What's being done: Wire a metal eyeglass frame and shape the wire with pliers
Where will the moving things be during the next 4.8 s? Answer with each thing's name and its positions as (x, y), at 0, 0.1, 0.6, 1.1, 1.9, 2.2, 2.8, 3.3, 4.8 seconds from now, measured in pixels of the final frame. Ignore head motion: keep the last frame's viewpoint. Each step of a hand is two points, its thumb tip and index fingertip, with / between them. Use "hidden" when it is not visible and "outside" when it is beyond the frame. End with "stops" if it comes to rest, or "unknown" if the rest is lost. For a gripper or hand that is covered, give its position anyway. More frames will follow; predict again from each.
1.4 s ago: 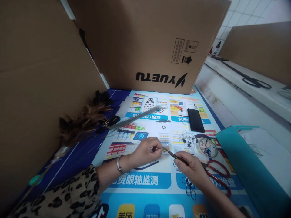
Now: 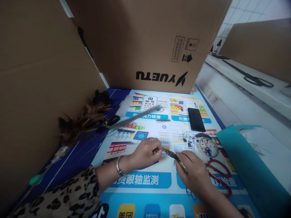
thin wire eyeglass frame: (162, 151) (162, 151) (162, 150) (161, 154) (161, 156) (160, 156) (158, 157) (159, 156) (159, 155)

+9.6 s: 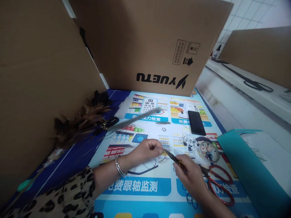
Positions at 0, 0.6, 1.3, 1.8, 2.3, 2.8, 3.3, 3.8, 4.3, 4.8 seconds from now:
black and yellow pliers: (176, 160) (177, 160) (176, 160) (177, 159) (177, 160) (183, 156) (177, 159) (177, 161) stops
right hand: (177, 164)/(175, 160) (177, 164)/(175, 160) (177, 164)/(175, 160) (178, 163)/(176, 158) (177, 163)/(175, 158) (182, 159)/(180, 155) (177, 164)/(176, 157) (176, 165)/(175, 158) (177, 164)/(175, 162) (177, 165)/(175, 164)

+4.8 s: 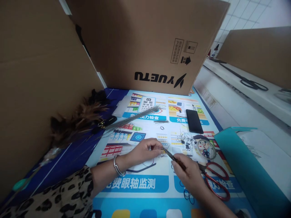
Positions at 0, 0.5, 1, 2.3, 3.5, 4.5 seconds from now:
thin wire eyeglass frame: (161, 153) (161, 153) (160, 152) (160, 152) (161, 154) (158, 161)
left hand: (162, 151)/(163, 150) (161, 149)/(162, 150) (160, 150)/(162, 150) (160, 150)/(161, 152) (160, 150)/(161, 152) (161, 156)/(159, 157)
right hand: (174, 163)/(173, 161) (173, 162)/(173, 163) (172, 162)/(173, 167) (173, 164)/(172, 156) stops

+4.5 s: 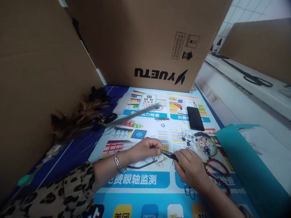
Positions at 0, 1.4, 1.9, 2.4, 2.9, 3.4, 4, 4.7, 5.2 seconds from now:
right hand: (175, 161)/(173, 155) (175, 161)/(172, 157) (174, 162)/(172, 158) (174, 163)/(171, 156) (174, 164)/(172, 157) (174, 165)/(172, 157) (174, 163)/(172, 153) (173, 162)/(171, 165) (175, 162)/(172, 152)

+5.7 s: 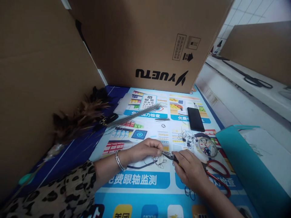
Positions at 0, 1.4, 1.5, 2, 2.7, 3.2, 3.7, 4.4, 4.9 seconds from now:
black and yellow pliers: (175, 158) (176, 158) (176, 157) (178, 160) (179, 155) (176, 150) stops
thin wire eyeglass frame: (160, 158) (162, 154) (163, 155) (164, 154) (163, 149) (160, 144) (160, 145) (161, 146) (161, 148)
left hand: (162, 154)/(161, 155) (164, 153)/(166, 146) (164, 151)/(167, 147) (164, 145)/(166, 147) (171, 146)/(171, 145) (165, 138)/(164, 138) (167, 137)/(165, 137) (167, 138)/(166, 139) (168, 140)/(167, 140)
right hand: (176, 163)/(173, 153) (177, 161)/(173, 157) (176, 162)/(173, 156) (178, 164)/(177, 166) (180, 159)/(183, 165) (176, 154)/(178, 158) (177, 154)/(175, 148) stops

